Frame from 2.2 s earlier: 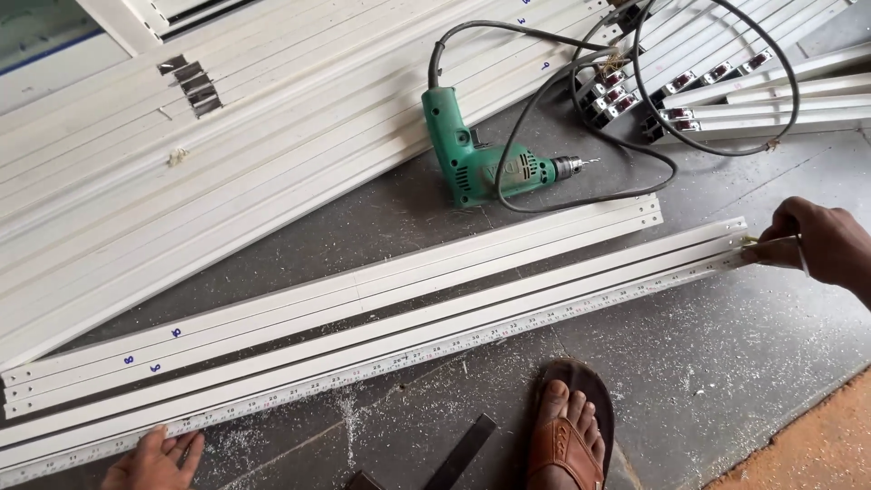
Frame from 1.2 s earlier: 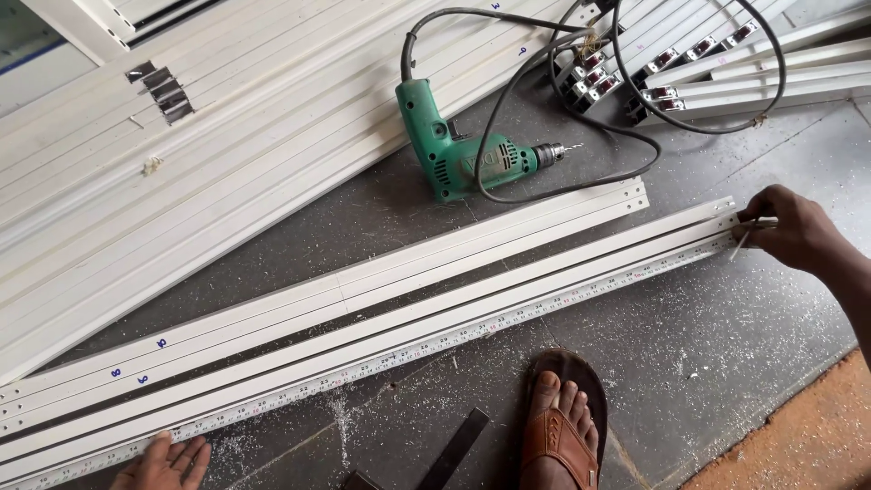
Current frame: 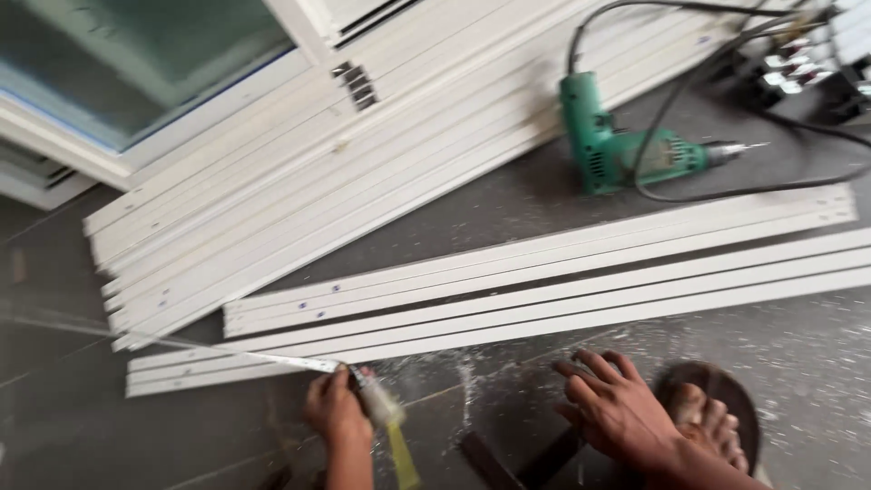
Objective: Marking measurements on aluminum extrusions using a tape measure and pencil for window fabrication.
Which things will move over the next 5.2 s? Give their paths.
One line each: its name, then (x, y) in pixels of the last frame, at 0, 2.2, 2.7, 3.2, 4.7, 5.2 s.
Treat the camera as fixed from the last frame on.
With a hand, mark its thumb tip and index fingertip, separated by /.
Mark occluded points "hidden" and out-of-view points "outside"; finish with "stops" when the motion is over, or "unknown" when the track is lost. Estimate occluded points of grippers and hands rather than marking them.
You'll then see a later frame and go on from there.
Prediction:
tape measure: (357, 381) (468, 352) (522, 352) (558, 344) (497, 333) (491, 334)
left hand: (339, 375)/(336, 377) (326, 375)/(311, 385) (318, 378)/(321, 378) (303, 373)/(309, 368) (350, 360)/(333, 370) (350, 362)/(332, 371)

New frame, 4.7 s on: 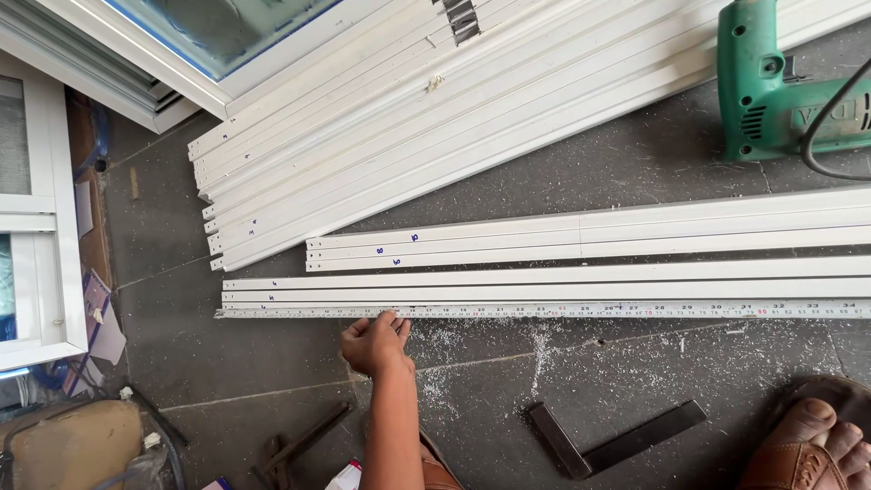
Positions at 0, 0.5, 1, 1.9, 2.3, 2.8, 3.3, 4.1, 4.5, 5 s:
tape measure: (544, 312) (538, 312) (588, 326) (612, 317) (612, 318) (618, 317) (618, 314) (621, 314) (625, 312) (617, 317)
left hand: (388, 316)/(371, 323) (387, 317)/(369, 323) (320, 318)/(341, 318) (309, 289)/(332, 301) (320, 292)/(338, 308) (317, 294)/(334, 300) (318, 284)/(341, 291) (322, 292)/(343, 295) (319, 293)/(337, 296) (318, 315)/(333, 302)

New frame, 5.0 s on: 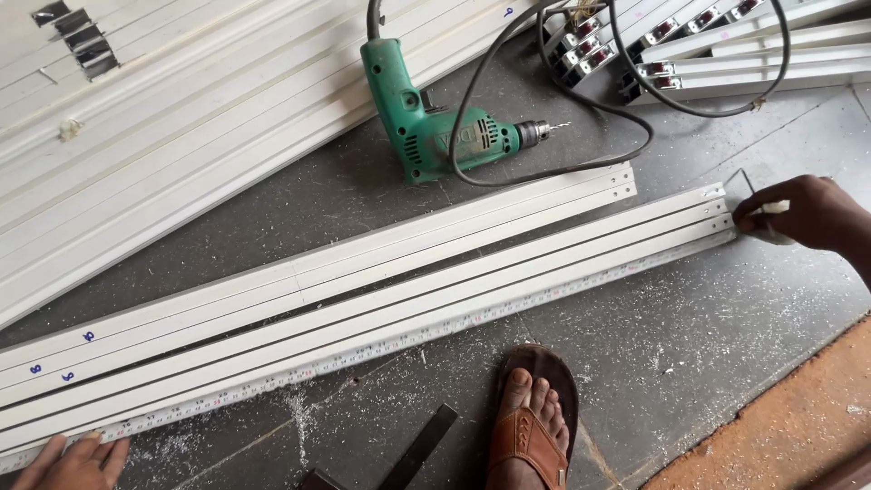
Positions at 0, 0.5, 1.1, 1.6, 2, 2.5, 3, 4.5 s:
thin marking pencil: (753, 192) (744, 190) (745, 185) (730, 182) (742, 189) (753, 192) (754, 186) (762, 184)
left hand: (58, 472)/(84, 442) (103, 484)/(114, 457) outside/(100, 445) outside/(104, 452) (53, 464)/(103, 429) (26, 463)/(92, 436) (64, 452)/(115, 440) (64, 446)/(114, 441)
right hand: (749, 225)/(743, 211) (745, 224)/(740, 214) (749, 216)/(745, 214) (739, 212)/(733, 204) (735, 217)/(728, 208) (736, 212)/(731, 207) (733, 203)/(732, 204) (739, 195)/(734, 198)

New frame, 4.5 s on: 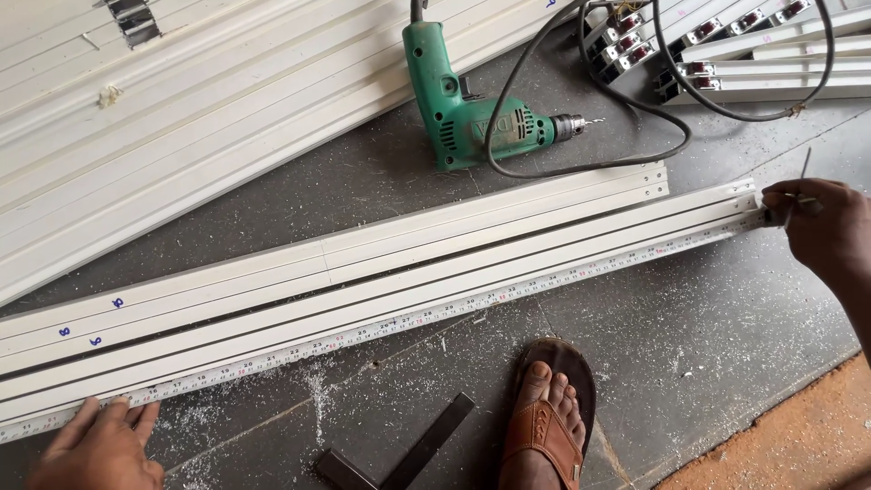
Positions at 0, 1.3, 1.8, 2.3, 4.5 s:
tape measure: (435, 313) (432, 316) (425, 315) (364, 345) (310, 376)
thin marking pencil: (797, 188) hidden (802, 187) hidden (410, 326)
left hand: (89, 414)/(135, 412) (587, 334)/(575, 268) (571, 345)/(564, 269) (588, 344)/(576, 273) unknown
right hand: (772, 197)/(766, 201) (789, 191)/(784, 196) (785, 196)/(776, 192) (627, 259)/(607, 256) (350, 362)/(349, 358)

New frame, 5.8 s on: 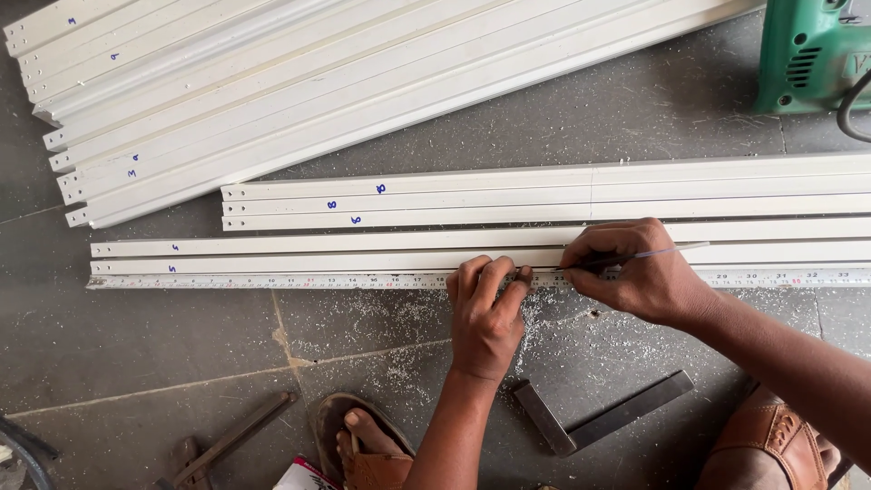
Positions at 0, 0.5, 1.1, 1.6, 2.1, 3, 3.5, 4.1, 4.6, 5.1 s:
thin marking pencil: (640, 255) (629, 250) (629, 252) (629, 252) (635, 250) (624, 254) (621, 255) (623, 254) (622, 253) (628, 258)

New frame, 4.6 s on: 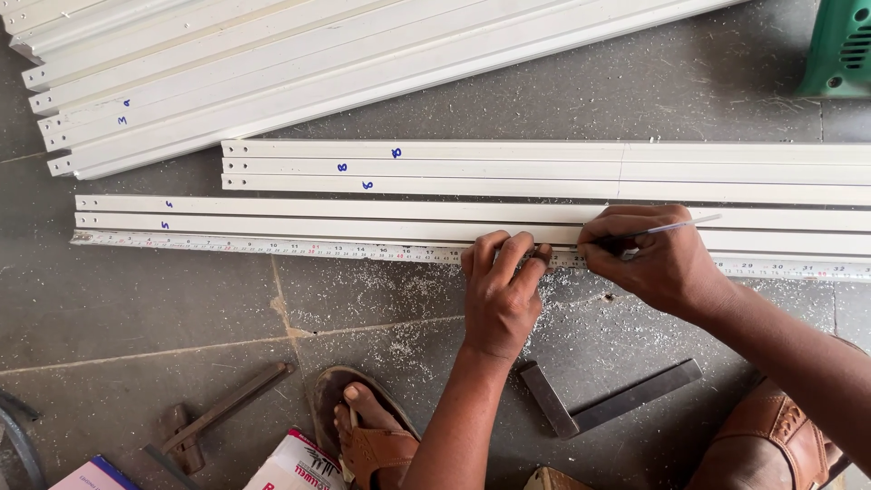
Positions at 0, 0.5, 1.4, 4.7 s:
tape measure: (562, 259) (564, 258) (564, 256) (668, 283)
left hand: (547, 256)/(545, 261) (547, 257)/(544, 262) (547, 256)/(546, 260) (435, 257)/(443, 259)
right hand: (585, 253)/(586, 245) (586, 250)/(587, 245) (586, 253)/(586, 245) outside

